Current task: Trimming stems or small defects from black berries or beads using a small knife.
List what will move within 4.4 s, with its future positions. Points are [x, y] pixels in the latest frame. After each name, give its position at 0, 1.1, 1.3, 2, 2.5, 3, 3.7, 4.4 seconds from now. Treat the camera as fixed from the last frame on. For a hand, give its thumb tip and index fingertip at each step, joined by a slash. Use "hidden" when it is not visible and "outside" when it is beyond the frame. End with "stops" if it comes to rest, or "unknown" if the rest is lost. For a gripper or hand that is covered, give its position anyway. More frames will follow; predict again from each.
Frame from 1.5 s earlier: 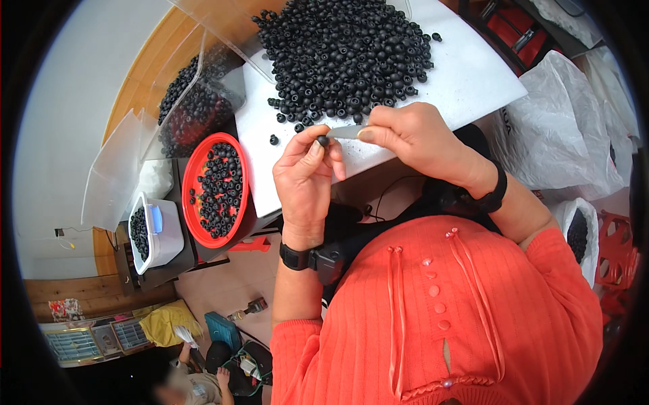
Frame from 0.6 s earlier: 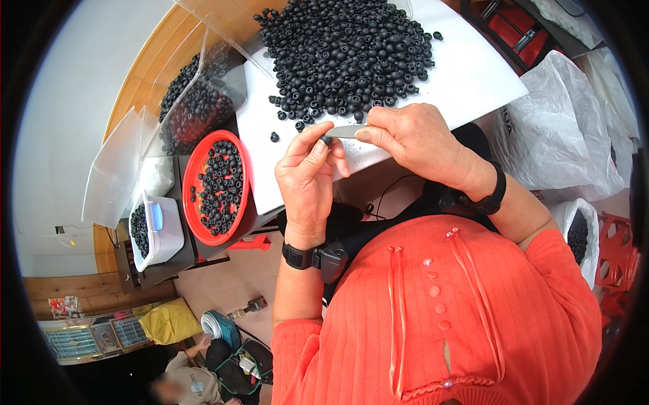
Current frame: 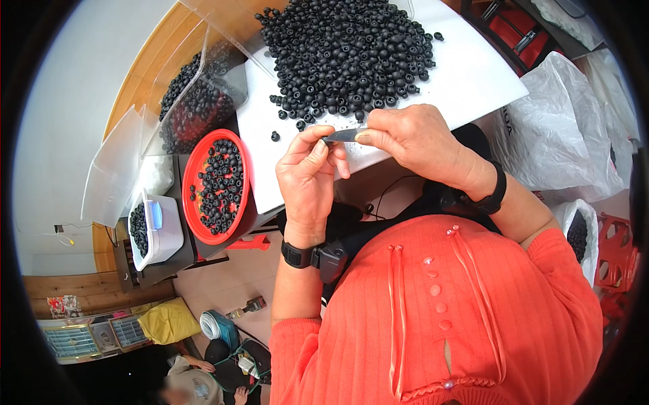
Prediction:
small knife: [351, 135] [352, 133] [353, 134] [365, 118] [351, 106] [346, 111] [362, 128] [362, 128]
black bead: [324, 141] [327, 140] [328, 141] [346, 136] hidden hidden [338, 139] [339, 139]
left hand: [321, 143]/[329, 124] [321, 143]/[329, 124] [321, 144]/[328, 125] [338, 139]/[345, 122] [343, 138]/[352, 121] [345, 145]/[352, 124] [332, 142]/[341, 117] [331, 140]/[341, 116]
right hand: [363, 136]/[380, 134] [363, 138]/[383, 136] [364, 137]/[381, 135] [364, 131]/[381, 128] [352, 129]/[349, 125] [354, 137]/[348, 132] [371, 129]/[391, 131] [371, 130]/[389, 131]

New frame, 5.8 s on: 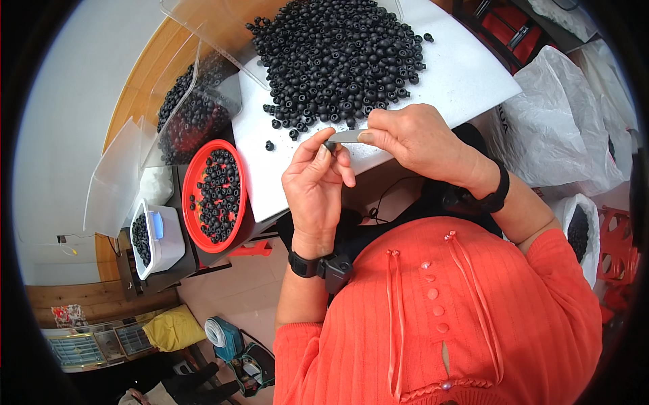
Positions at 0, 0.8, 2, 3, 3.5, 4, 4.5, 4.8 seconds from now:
small knife: [354, 137] [362, 124] [368, 107] [374, 144] [348, 132] [335, 136] stops
black bead: [270, 146] [270, 146] [270, 146] [290, 152] [292, 152] [306, 144] stops
left hand: [320, 147]/[331, 128] [322, 142]/[329, 123] [263, 158]/[266, 142] [292, 159]/[290, 149] [293, 156]/[292, 145] [308, 148]/[312, 132] stops
right hand: [364, 137]/[381, 138] [362, 140]/[382, 134] [373, 118]/[387, 115] [391, 142]/[374, 134] [355, 137]/[369, 129] [341, 137]/[360, 137] stops

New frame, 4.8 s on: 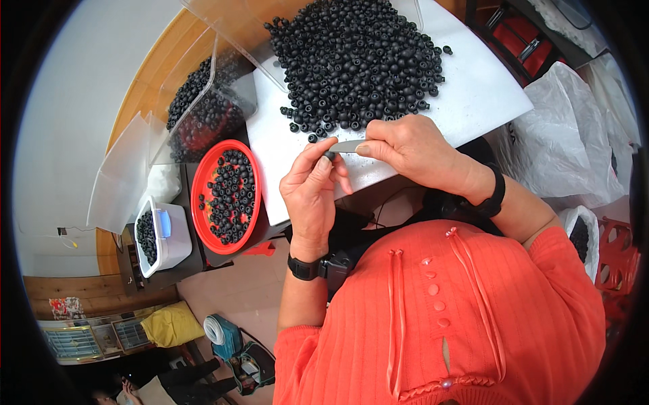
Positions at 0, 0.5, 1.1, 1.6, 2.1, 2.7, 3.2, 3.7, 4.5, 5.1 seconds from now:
small knife: [354, 147] [354, 148] [352, 155] [355, 147] [354, 149] [368, 142] [370, 141] [370, 139] [356, 142] [353, 144]
black bead: [330, 155] [329, 156] [328, 158] [330, 157] [332, 158] [210, 183] hidden hidden hidden hidden
black bead: [312, 138] [312, 138] [312, 138] [312, 138] [312, 138] [312, 138] [310, 139] [310, 149] [330, 149] [330, 152]
left hand: [325, 159]/[330, 137] [325, 158]/[329, 138] [326, 163]/[333, 143] [325, 162]/[330, 140] [328, 160]/[335, 142] [208, 187]/[203, 172] [313, 145]/[307, 139] [308, 152]/[306, 145] [322, 153]/[330, 133] [325, 155]/[332, 136]
right hand: [361, 148]/[380, 147] [360, 148]/[380, 148] [361, 155]/[379, 151] [362, 150]/[378, 149] [361, 150]/[381, 151] [376, 147]/[386, 150] [378, 144]/[392, 149] [378, 143]/[390, 147] [362, 146]/[383, 148] [359, 149]/[379, 148]

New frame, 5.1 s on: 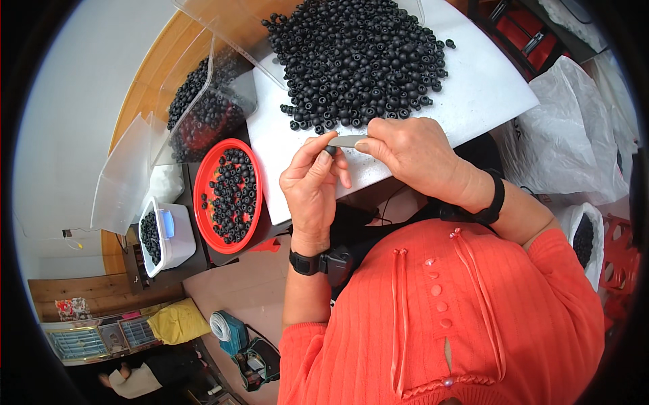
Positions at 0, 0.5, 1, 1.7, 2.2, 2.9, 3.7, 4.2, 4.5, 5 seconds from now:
small knife: [354, 142] [355, 144] [357, 144] [356, 145] [356, 146] [358, 143] [364, 134] [355, 146] [377, 135] [384, 137]
black bead: [331, 150] [330, 150] [328, 151] [328, 151] [329, 153] [331, 151] [333, 151] [332, 153] [206, 185] hidden
left hand: [326, 153]/[332, 133] [325, 152]/[332, 133] [323, 154]/[331, 134] [324, 154]/[331, 134] [325, 155]/[332, 136] [326, 153]/[333, 134] [328, 153]/[337, 136] [329, 154]/[337, 137] [212, 188]/[209, 170] [288, 135]/[287, 121]

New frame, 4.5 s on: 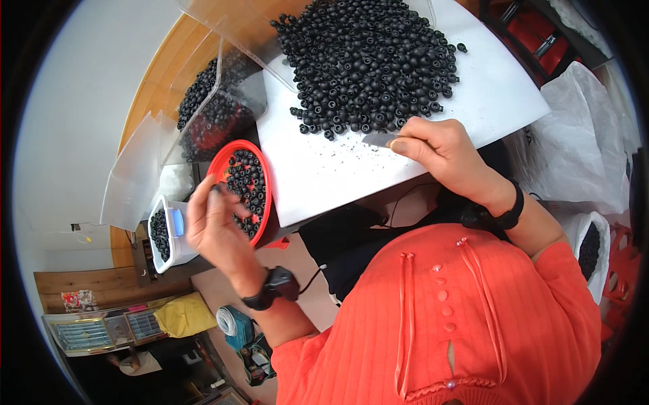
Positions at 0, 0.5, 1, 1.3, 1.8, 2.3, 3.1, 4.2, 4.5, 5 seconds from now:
small knife: [387, 141] [394, 143] [392, 142] [381, 158] [404, 164] [382, 144] [375, 148] [381, 147] [379, 150] [415, 120]
black bead: [304, 129] [304, 129] [319, 150] [320, 149] [335, 161] [348, 162] [351, 158] [356, 158] hidden hidden
left hand: [222, 189]/[219, 171] [299, 137]/[298, 122] [314, 157]/[313, 145] [317, 154]/[318, 146] [332, 165]/[334, 153] [345, 164]/[350, 145] [348, 159]/[354, 137] [352, 159]/[359, 138] [352, 158]/[360, 139] [222, 185]/[214, 177]
right hand: [394, 147]/[406, 150] [400, 149]/[408, 150] [399, 148]/[407, 149] [391, 162]/[401, 158] [414, 167]/[424, 156] [388, 146]/[409, 149] [380, 151]/[405, 150] [385, 150]/[409, 152] [390, 156]/[396, 156] [424, 122]/[432, 134]

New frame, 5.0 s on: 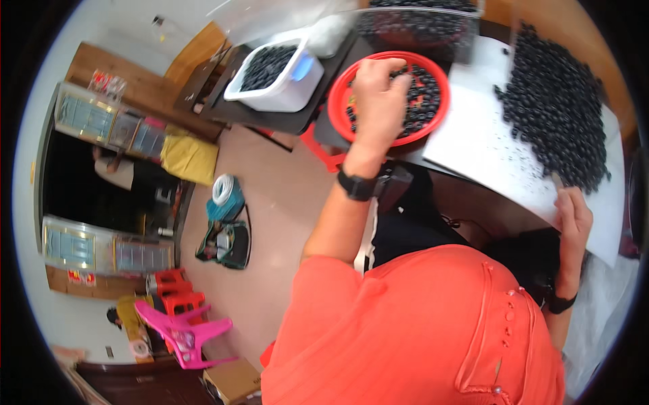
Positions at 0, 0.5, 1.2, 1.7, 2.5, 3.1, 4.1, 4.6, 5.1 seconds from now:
small knife: [559, 185] [555, 184] [552, 186] [551, 187] [535, 176] [531, 173] stops
black bead: [512, 133] [512, 133] [505, 126] [499, 134] [499, 149] [517, 160] stops
left hand: [401, 75]/[399, 63] [491, 147]/[495, 138] [502, 128]/[502, 125] [493, 138]/[498, 133] [494, 156]/[499, 143] [512, 162]/[521, 150] [515, 161]/[527, 154] stops
right hand: [563, 193]/[559, 204] [557, 191]/[551, 200] [554, 194]/[551, 202] [553, 194]/[552, 203] [541, 182]/[541, 195] [534, 180]/[539, 195] stops

